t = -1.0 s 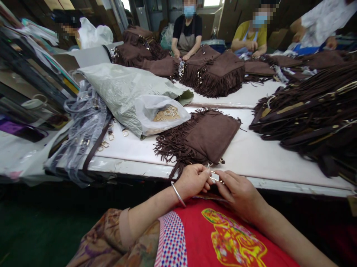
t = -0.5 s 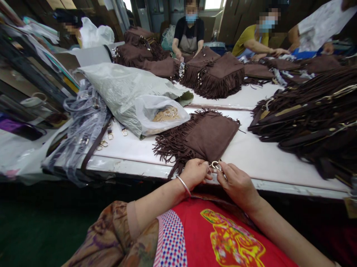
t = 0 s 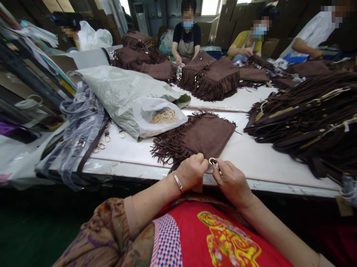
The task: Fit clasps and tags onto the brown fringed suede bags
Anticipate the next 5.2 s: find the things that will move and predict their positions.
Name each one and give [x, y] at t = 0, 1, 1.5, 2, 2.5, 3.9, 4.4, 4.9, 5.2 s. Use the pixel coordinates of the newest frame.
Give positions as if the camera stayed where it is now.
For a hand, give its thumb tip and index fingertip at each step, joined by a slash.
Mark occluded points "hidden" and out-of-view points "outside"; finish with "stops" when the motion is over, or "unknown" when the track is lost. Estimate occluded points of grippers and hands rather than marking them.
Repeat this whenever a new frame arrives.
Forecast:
brown fringed suede bag: hidden hidden [197, 131] [197, 131] [192, 135] [227, 147] stops
brown wrist strap with gold clasp: [217, 167] [221, 175] hidden hidden hidden hidden hidden hidden hidden
bunch of brown straps with clasps: hidden hidden hidden hidden hidden hidden hidden [164, 103] [188, 99]
left hand: [205, 167]/[205, 167] [209, 163]/[217, 162] unknown
right hand: [215, 168]/[211, 162] [224, 129]/[222, 133] unknown

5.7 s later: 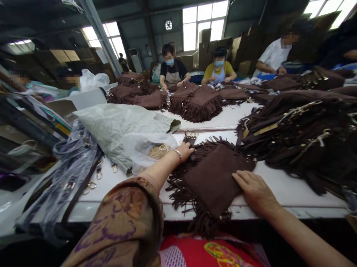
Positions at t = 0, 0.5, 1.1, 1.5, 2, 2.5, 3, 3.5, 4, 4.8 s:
brown fringed suede bag: [215, 178] [215, 178] [215, 178] [215, 178] [215, 178] [215, 178] [225, 177] [217, 179] [215, 178] [221, 182]
brown wrist strap with gold clasp: hidden hidden [229, 195] [212, 198] [217, 207] [242, 219] [254, 217] [229, 207] [223, 208] [236, 229]
left hand: [191, 153]/[194, 150] [184, 144]/[190, 139] [232, 254]/[236, 249] [209, 190]/[208, 199] [216, 196]/[215, 209] [218, 222]/[224, 215] [217, 197]/[217, 191] [216, 205]/[217, 204] [213, 206]/[214, 204] [199, 192]/[201, 192]
right hand: [244, 183]/[234, 175] [230, 186]/[222, 177] [219, 176]/[217, 176] [219, 204]/[219, 203] [219, 212]/[215, 204] [240, 220]/[234, 210] [247, 215]/[241, 204] [225, 207]/[222, 203] [222, 207]/[224, 209] [232, 230]/[229, 230]

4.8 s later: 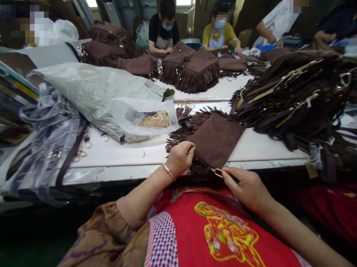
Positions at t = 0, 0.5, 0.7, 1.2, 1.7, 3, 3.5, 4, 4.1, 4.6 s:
brown wrist strap with gold clasp: [224, 174] [215, 177] hidden hidden hidden [211, 175] [208, 181] [210, 180] [207, 177] [203, 171]
kraft paper tag with string: hidden hidden hidden [148, 124] [139, 112] hidden [217, 186] [228, 195] [228, 187] hidden
left hand: [194, 149]/[195, 150] [188, 166]/[192, 164] [161, 136]/[165, 133] [149, 128]/[151, 126] [135, 100]/[135, 103] [212, 165]/[210, 166] [208, 186]/[212, 186] [215, 184]/[212, 191] [210, 182]/[209, 189] [204, 172]/[197, 173]
right hand: [221, 176]/[218, 177] [221, 172]/[219, 164] [208, 169]/[204, 159] [208, 169]/[203, 159] [209, 168]/[205, 157] [215, 166]/[210, 170] [222, 182]/[222, 191] [227, 184]/[223, 188] [229, 181]/[224, 183] [221, 170]/[216, 171]

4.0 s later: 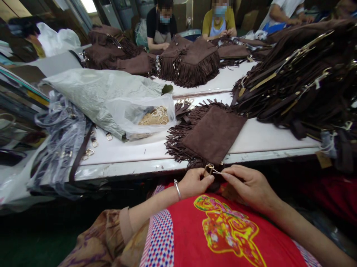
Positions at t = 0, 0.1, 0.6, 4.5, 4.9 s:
brown wrist strap with gold clasp: [208, 172] [204, 169] [200, 163] [188, 159] [188, 159]
kraft paper tag with string: [225, 185] [224, 178] hidden hidden [210, 187]
left hand: [213, 176]/[210, 182] [208, 174]/[207, 180] [200, 164]/[195, 165] unknown
right hand: [223, 175]/[220, 179] [225, 172]/[221, 174] [217, 161]/[213, 162] unknown

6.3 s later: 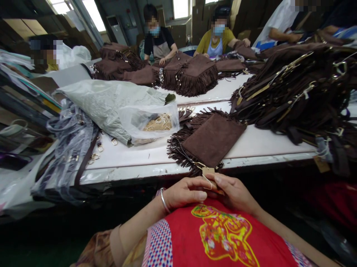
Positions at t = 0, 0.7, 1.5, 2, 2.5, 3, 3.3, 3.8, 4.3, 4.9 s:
kraft paper tag with string: [209, 175] [204, 183] hidden hidden hidden hidden hidden hidden hidden hidden
brown wrist strap with gold clasp: hidden hidden hidden hidden hidden [183, 118] [197, 150] [203, 155] [205, 166] [219, 179]
left hand: [208, 198]/[215, 192] [204, 185]/[205, 185] unknown
right hand: [217, 178]/[207, 177] [232, 171]/[226, 161] unknown

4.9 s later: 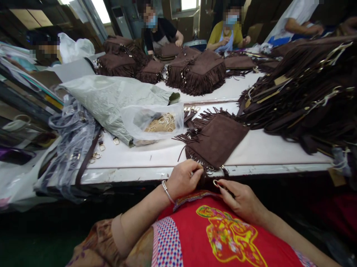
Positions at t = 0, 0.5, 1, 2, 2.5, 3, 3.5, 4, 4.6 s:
brown fringed suede bag: [218, 139] [218, 139] [218, 139] [216, 139] [219, 134] [223, 130] [229, 131] [229, 132] [229, 134]
brown wrist strap with gold clasp: [224, 189] [230, 176] [233, 181] [235, 178] [232, 176] [241, 178] [262, 156] [249, 157] [249, 162]
left hand: [204, 171]/[204, 175] [230, 170]/[226, 177] [227, 173]/[222, 178] [216, 168]/[212, 167] unknown
right hand: [222, 190]/[215, 184] [236, 181]/[228, 173] [230, 181]/[226, 174] [234, 180]/[227, 175] [228, 178]/[228, 177] [237, 179]/[234, 177] [258, 157]/[251, 151] [248, 157]/[243, 151] [248, 162]/[242, 162]

